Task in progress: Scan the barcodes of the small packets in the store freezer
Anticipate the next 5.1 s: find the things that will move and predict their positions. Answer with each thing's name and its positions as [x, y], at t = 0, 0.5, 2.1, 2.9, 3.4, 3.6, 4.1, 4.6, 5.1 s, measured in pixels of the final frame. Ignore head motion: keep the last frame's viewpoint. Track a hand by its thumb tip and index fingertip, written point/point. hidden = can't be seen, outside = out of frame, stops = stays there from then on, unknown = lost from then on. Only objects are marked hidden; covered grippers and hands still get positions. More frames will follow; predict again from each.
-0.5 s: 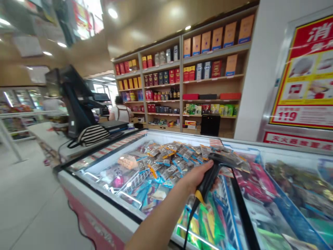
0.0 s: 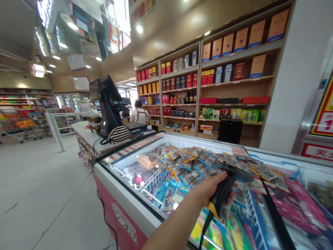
black and yellow barcode scanner: [225, 187] [201, 178] [245, 191] [243, 196] [274, 210] [278, 219] [276, 214] [276, 215] [272, 208]
small clear packet with blue edges: hidden hidden [283, 199] [293, 201] outside outside outside outside outside
left hand: [221, 171]/[236, 187] [201, 166]/[212, 177] [246, 175]/[263, 194] [245, 181]/[261, 200] [277, 187]/[299, 215] [284, 201]/[302, 232] [281, 194]/[298, 220] [281, 196]/[299, 222] [282, 189]/[297, 211]

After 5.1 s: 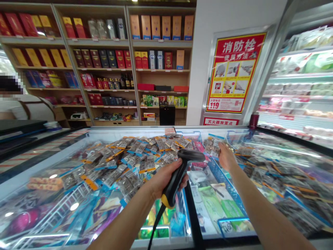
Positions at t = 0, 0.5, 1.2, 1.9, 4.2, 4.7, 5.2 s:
black and yellow barcode scanner: [177, 175] [184, 171] [187, 175] [186, 174] [150, 171] [179, 176] [178, 176]
small clear packet with blue edges: hidden hidden hidden hidden [189, 156] [208, 148] [209, 147]
left hand: [183, 157]/[190, 168] [187, 156]/[193, 168] [197, 164]/[196, 173] [198, 165]/[197, 172] [157, 156]/[160, 166] [189, 164]/[187, 175] [188, 162]/[188, 172]
right hand: [218, 143]/[216, 142] [222, 140]/[222, 139] [220, 141]/[220, 141] [220, 142]/[219, 142] [192, 158]/[190, 157] [212, 147]/[211, 145] [211, 146]/[211, 145]

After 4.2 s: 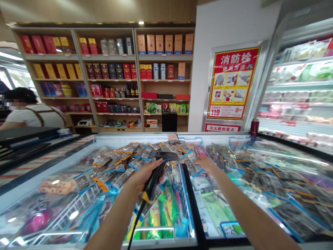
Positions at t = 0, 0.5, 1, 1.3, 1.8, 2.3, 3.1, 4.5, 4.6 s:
black and yellow barcode scanner: [156, 174] [182, 178] [181, 178] [180, 178] [177, 182] [179, 177] [178, 176] [182, 184] [182, 184]
small clear packet with blue edges: [191, 161] [209, 154] [210, 152] [208, 152] [211, 151] [216, 148] stops
left hand: [162, 159]/[164, 169] [191, 167]/[189, 177] [190, 165]/[190, 175] [187, 165]/[189, 175] [186, 172]/[187, 180] [186, 176]/[186, 177] [186, 174]/[185, 178] [196, 185]/[192, 189] [196, 184]/[192, 189]
right hand: [194, 163]/[192, 162] [213, 152]/[212, 150] [212, 152]/[212, 150] [212, 152]/[211, 149] [213, 151]/[213, 148] [220, 149]/[219, 148] stops

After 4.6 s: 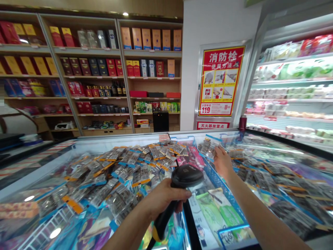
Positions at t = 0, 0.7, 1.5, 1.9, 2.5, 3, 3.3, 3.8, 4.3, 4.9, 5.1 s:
black and yellow barcode scanner: [175, 195] [171, 193] [172, 193] [172, 194] [171, 193] [170, 193] [170, 193] [168, 192] [168, 193] [160, 187] [150, 185]
small clear packet with blue edges: [210, 148] [202, 156] [209, 150] [208, 150] [208, 150] [207, 150] [208, 151] [208, 150] [209, 150] [215, 154] hidden
left hand: [191, 194]/[186, 200] [185, 190]/[180, 197] [189, 193]/[183, 198] [187, 195]/[181, 202] [187, 192]/[182, 195] [187, 191]/[182, 196] [186, 192]/[181, 197] [184, 190]/[181, 193] [185, 191]/[179, 198] [175, 178]/[171, 184] [164, 174]/[161, 179]
right hand: [215, 147]/[212, 146] [206, 156]/[204, 157] [213, 148]/[212, 151] [212, 149]/[212, 151] [212, 149]/[212, 152] [212, 149]/[211, 152] [212, 149]/[212, 152] [213, 149]/[212, 152] [213, 149]/[212, 151] [217, 151]/[216, 154] unknown

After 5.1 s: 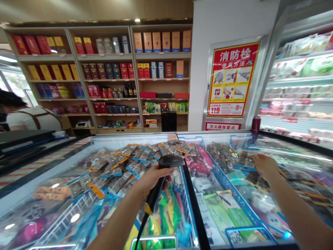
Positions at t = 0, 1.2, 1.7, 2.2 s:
black and yellow barcode scanner: [161, 179] [94, 183] [137, 173] [167, 183]
left hand: [174, 170]/[170, 175] [105, 168]/[103, 178] [147, 161]/[147, 168] [178, 169]/[177, 176]

